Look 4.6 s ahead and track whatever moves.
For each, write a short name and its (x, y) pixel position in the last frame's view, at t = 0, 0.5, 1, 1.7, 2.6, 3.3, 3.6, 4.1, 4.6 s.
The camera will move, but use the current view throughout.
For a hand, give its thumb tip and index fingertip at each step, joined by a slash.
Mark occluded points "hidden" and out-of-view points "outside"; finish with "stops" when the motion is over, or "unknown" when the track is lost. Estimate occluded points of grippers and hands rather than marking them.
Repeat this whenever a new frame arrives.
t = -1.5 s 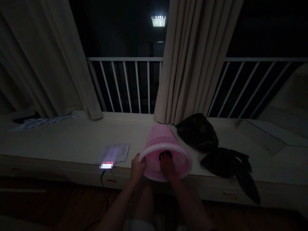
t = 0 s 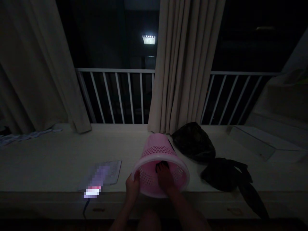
left hand: (139, 170)/(140, 175) (141, 172)/(142, 175) (143, 180)/(142, 178) (140, 180)/(137, 174) (157, 158)/(156, 156) (156, 158)/(155, 157) (155, 158)/(154, 157) stops

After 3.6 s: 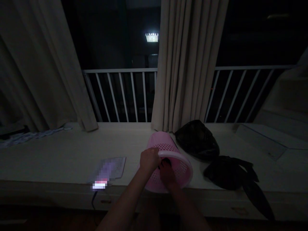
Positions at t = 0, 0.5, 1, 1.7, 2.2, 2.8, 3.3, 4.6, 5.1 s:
small dark cleaning cloth: (165, 163) (165, 163) (164, 163) (164, 164) (164, 163) (163, 163) (163, 164) (163, 166) (164, 171)
left hand: (157, 154)/(156, 154) (157, 156)/(157, 154) (156, 155)/(155, 155) (155, 156)/(155, 156) (150, 156)/(151, 156) (147, 157)/(148, 157) (147, 158)/(148, 158) (142, 161)/(143, 164) (141, 165)/(141, 168)

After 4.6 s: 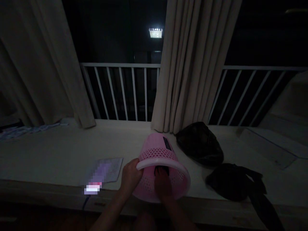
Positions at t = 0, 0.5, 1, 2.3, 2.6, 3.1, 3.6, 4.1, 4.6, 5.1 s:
small dark cleaning cloth: (162, 170) (163, 175) (165, 175) (165, 167) stops
left hand: (139, 166)/(140, 169) (138, 170)/(138, 174) (139, 172)/(142, 174) (148, 161)/(149, 163) (146, 162)/(147, 164) (145, 163)/(145, 166) (143, 163)/(143, 168) (143, 163)/(142, 168) (141, 164)/(140, 168) (141, 166)/(141, 170)

